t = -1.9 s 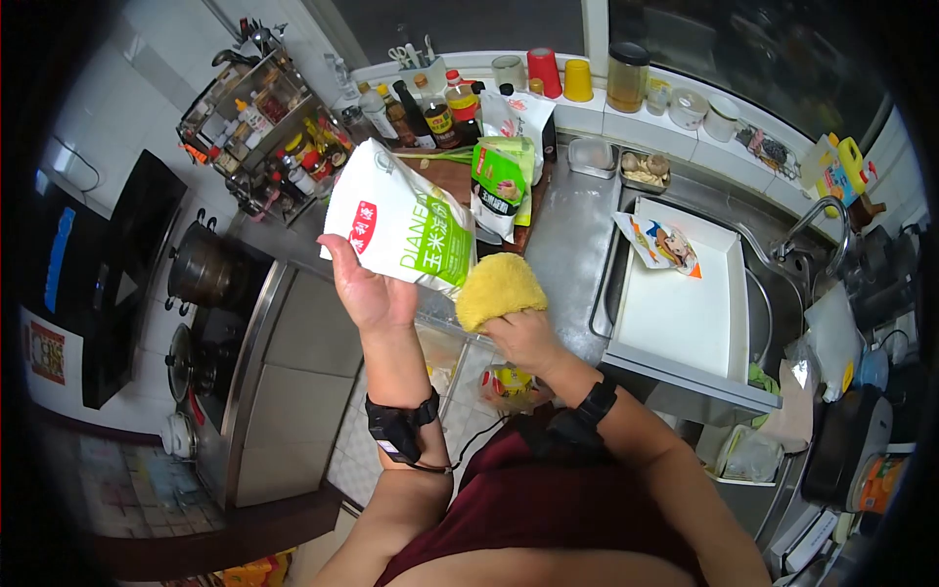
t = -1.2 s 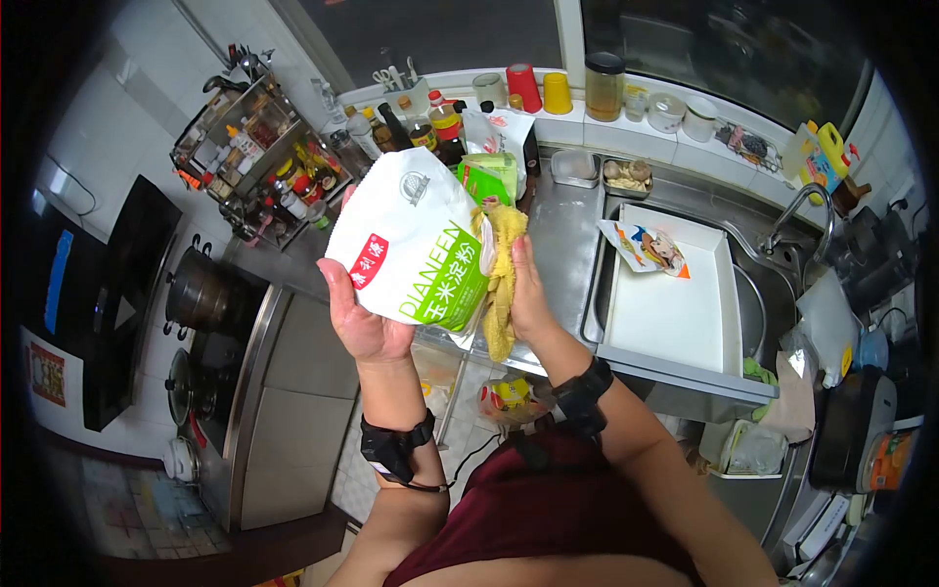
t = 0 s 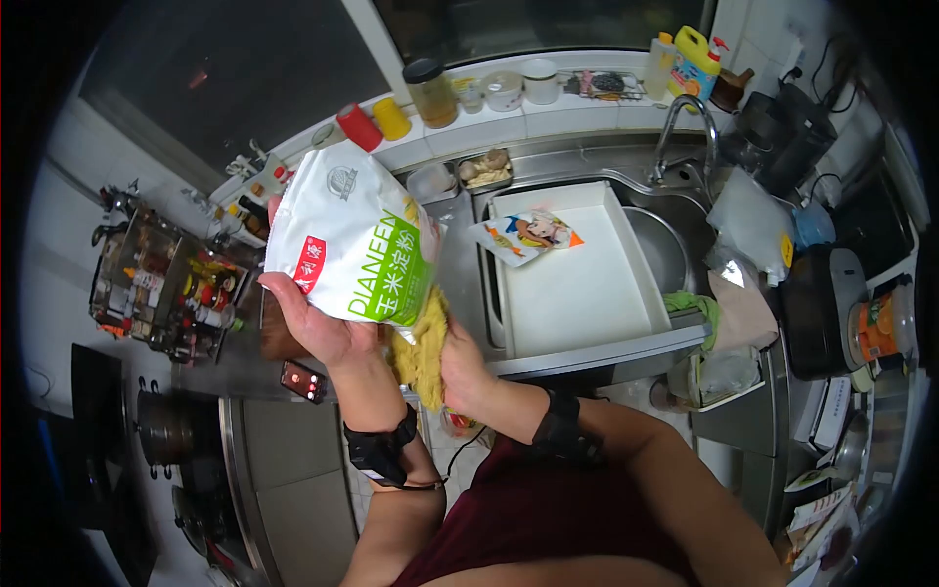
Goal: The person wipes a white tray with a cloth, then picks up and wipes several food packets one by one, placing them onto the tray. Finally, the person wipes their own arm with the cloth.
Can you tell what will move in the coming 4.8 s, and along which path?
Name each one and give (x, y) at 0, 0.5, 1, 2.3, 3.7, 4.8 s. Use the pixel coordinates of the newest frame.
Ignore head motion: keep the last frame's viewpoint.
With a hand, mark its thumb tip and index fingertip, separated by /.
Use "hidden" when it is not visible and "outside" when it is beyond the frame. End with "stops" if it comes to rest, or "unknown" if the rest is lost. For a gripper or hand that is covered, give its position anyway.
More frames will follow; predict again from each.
yellow cloth: (423, 346) (579, 276) (600, 238) (583, 255) (428, 288) (269, 320)
white and green DIANFEN starch bag: (352, 242) (479, 164) (552, 180) (554, 223) stops
bright green and black starch pouch: (350, 255) (350, 255) (350, 255) (350, 255) (340, 251) (268, 304)
left hand: (254, 276)/(281, 203) (419, 131)/(445, 101) (537, 149)/(533, 151) (541, 232)/(544, 241) (374, 244)/(322, 254) (263, 353)/(286, 316)
right hand: (427, 311)/(418, 298) (586, 255)/(584, 247) (612, 215)/(605, 214) (584, 229)/(577, 232) (424, 264)/(416, 269) (275, 370)/(268, 330)

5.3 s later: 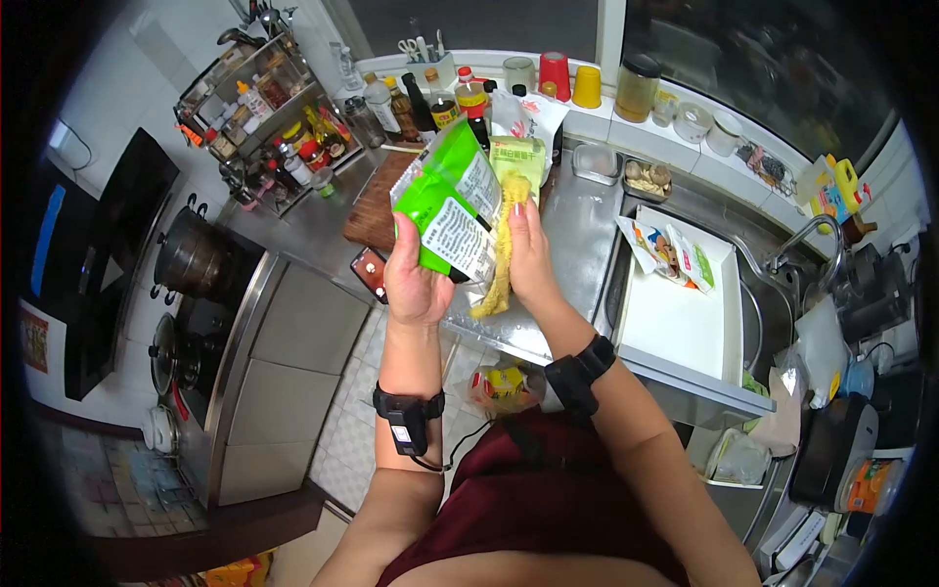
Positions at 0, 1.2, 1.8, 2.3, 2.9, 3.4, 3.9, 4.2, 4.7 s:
yellow cloth: (503, 247) (508, 305) (510, 260) (499, 223) (561, 289) (484, 226) (518, 238) (475, 259) (531, 264)
bright green and black starch pouch: (449, 205) (450, 202) (423, 210) (442, 215) (479, 257) (473, 180) (449, 229) (463, 200) (462, 227)
left hand: (393, 212)/(430, 180) (392, 198)/(416, 164) (371, 208)/(389, 174) (436, 209)/(443, 183) (398, 218)/(444, 192) (412, 222)/(467, 184) (379, 234)/(431, 180) (384, 232)/(438, 187) (380, 233)/(428, 177)
right hand: (518, 207)/(515, 191) (507, 239)/(489, 243) (493, 290)/(511, 256) (493, 260)/(509, 219) (528, 279)/(533, 216) (456, 303)/(453, 253) (502, 260)/(513, 221) (458, 338)/(452, 290) (545, 259)/(538, 224)

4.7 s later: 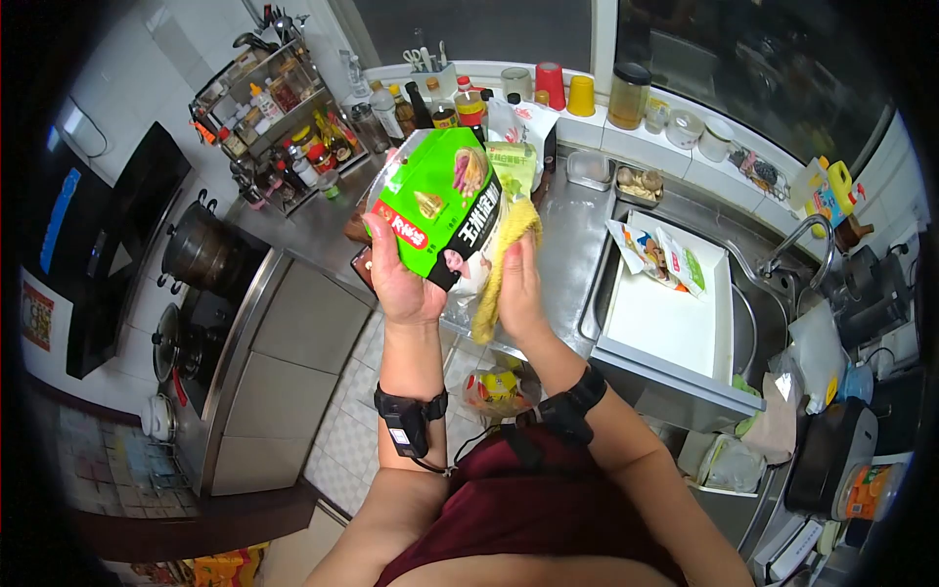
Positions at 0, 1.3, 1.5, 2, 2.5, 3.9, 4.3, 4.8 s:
yellow cloth: (506, 249) (537, 269) (557, 260) (555, 229) (590, 233) (757, 279) (746, 277) (731, 257)
bright green and black starch pouch: (437, 208) (476, 197) (470, 194) (508, 173) (570, 138) (723, 221) (706, 250) (699, 253)
left hand: (365, 210)/(409, 166) (413, 198)/(455, 164) (400, 194)/(444, 158) (459, 179)/(493, 150) (515, 133)/(547, 109) (729, 219)/(725, 231) (709, 252)/(699, 245) (691, 216)/(672, 217)
right hand: (518, 243)/(515, 215) (544, 234)/(541, 211) (563, 242)/(573, 227) (521, 267)/(543, 229) (588, 240)/(595, 219) (770, 262)/(765, 259) (759, 259)/(754, 256) (743, 236)/(734, 230)

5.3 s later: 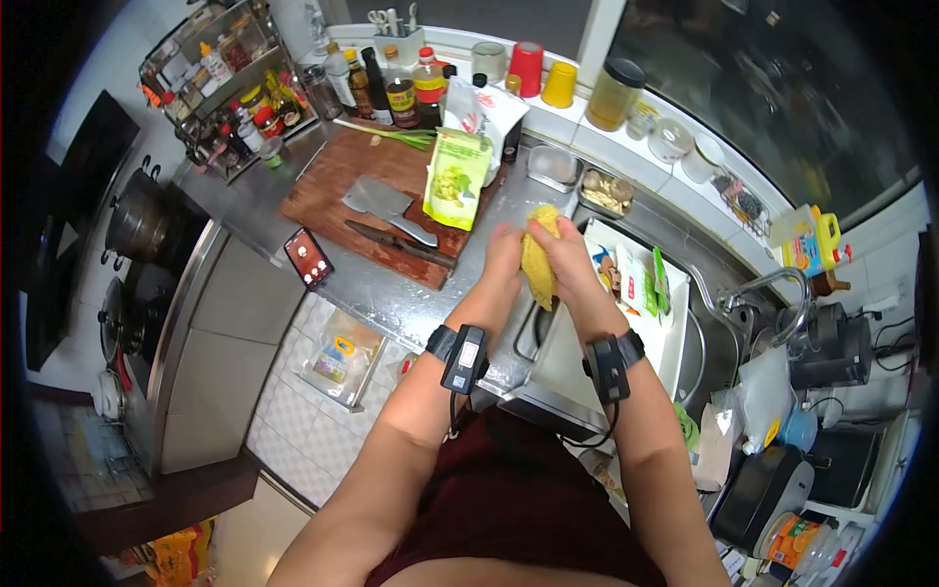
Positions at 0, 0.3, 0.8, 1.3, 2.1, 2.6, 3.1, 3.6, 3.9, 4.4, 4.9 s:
yellow cloth: (538, 255) (492, 230) (484, 233) (526, 246) (460, 239) (488, 288) (590, 337) (587, 358) (628, 404) (490, 365) (367, 374)
light green raisin pouch: (456, 178) (455, 177) (456, 173) (442, 221) (403, 219) (396, 228) (464, 287) (519, 349) (530, 336) (402, 285) (471, 266)
left hand: (521, 229)/(508, 220) (468, 233)/(468, 223) (435, 207)/(419, 204) (386, 182)/(430, 175) (337, 208)/(396, 177) (327, 227)/(375, 190) (423, 316)/(468, 252) (496, 414)/(533, 330) (491, 377)/(533, 303) (383, 301)/(394, 242) (329, 342)/(369, 247)
right hand: (533, 221)/(536, 216) (473, 203)/(499, 199) (464, 194)/(467, 189) (509, 224)/(517, 212) (467, 189)/(473, 177) (498, 225)/(482, 236) (634, 318)/(611, 292) (631, 329)/(600, 291) (662, 353)/(607, 318) (481, 405)/(493, 372) (359, 430)/(356, 339)

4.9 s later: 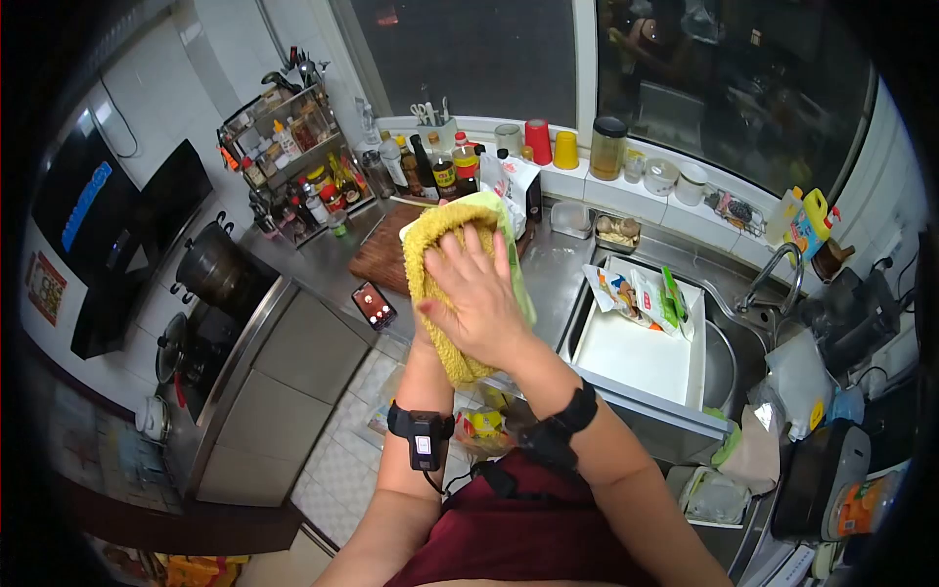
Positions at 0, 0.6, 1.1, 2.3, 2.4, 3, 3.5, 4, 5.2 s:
yellow cloth: (437, 264) (500, 314) (482, 276) (467, 267) (431, 269) (497, 318) (532, 302) (588, 324) (663, 319)
light green raisin pouch: (496, 227) (428, 276) (437, 262) (433, 261) (503, 256) (425, 275) (464, 266) (533, 275) (613, 321)
left hand: (415, 255)/(439, 213) (357, 256)/(390, 216) (382, 258)/(420, 221) (406, 261)/(441, 234) (414, 270)/(445, 242) (367, 268)/(402, 239) (433, 259)/(457, 248) (496, 259)/(522, 253) (610, 302)/(613, 311)
right hand: (428, 298)/(432, 250) (507, 280)/(492, 274) (485, 291)/(492, 260) (451, 306)/(455, 269) (429, 297)/(439, 269) (504, 282)/(489, 286) (534, 279)/(538, 277) (594, 299)/(601, 306) (658, 295)/(671, 305)

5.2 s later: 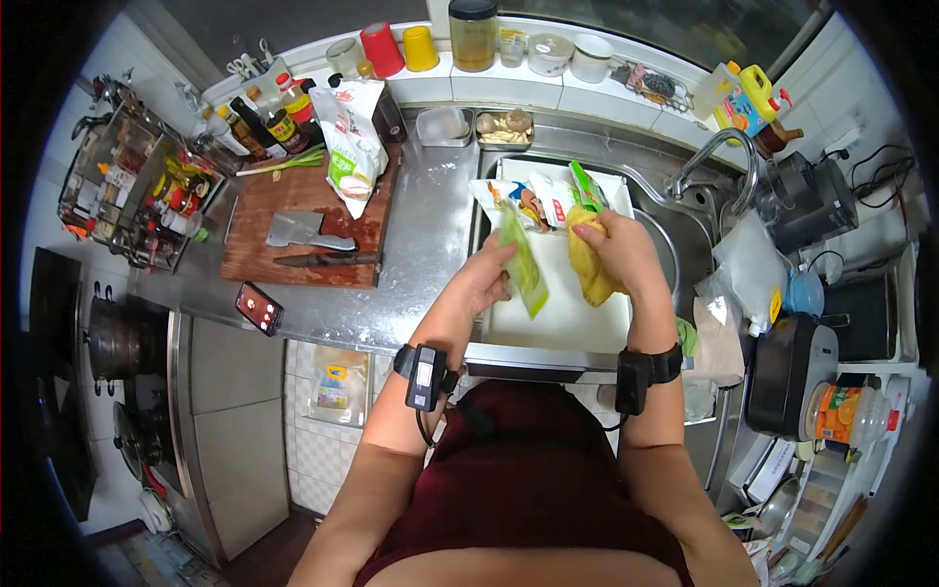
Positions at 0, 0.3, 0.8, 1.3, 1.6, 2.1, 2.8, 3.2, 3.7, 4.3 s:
yellow cloth: (588, 257) (580, 254) (544, 274) (554, 280) (570, 281) (588, 277) (564, 258) (452, 203) (413, 202) (426, 207)
light green raisin pouch: (522, 260) (537, 242) (522, 234) (526, 263) stops
white packet with orange and blue print: (508, 201) (508, 201) (508, 201) (507, 205) (508, 200) (515, 186) (509, 164) (493, 163) stops
left hand: (512, 239)/(519, 244) (512, 243)/(490, 221) (524, 235)/(519, 215) (502, 244)/(495, 227) (514, 227)/(508, 215) (545, 207)/(551, 197) (530, 196)/(520, 178) (428, 170)/(416, 155) (380, 151)/(338, 144) (329, 173)/(319, 157)
right hand: (577, 229)/(596, 232) (568, 228)/(588, 233) (526, 268)/(536, 262) (541, 276)/(557, 266) (558, 274)/(572, 266) (579, 270)/(592, 267) (557, 254)/(571, 252) (440, 190)/(457, 187) (399, 187)/(417, 183) (411, 190)/(428, 189)

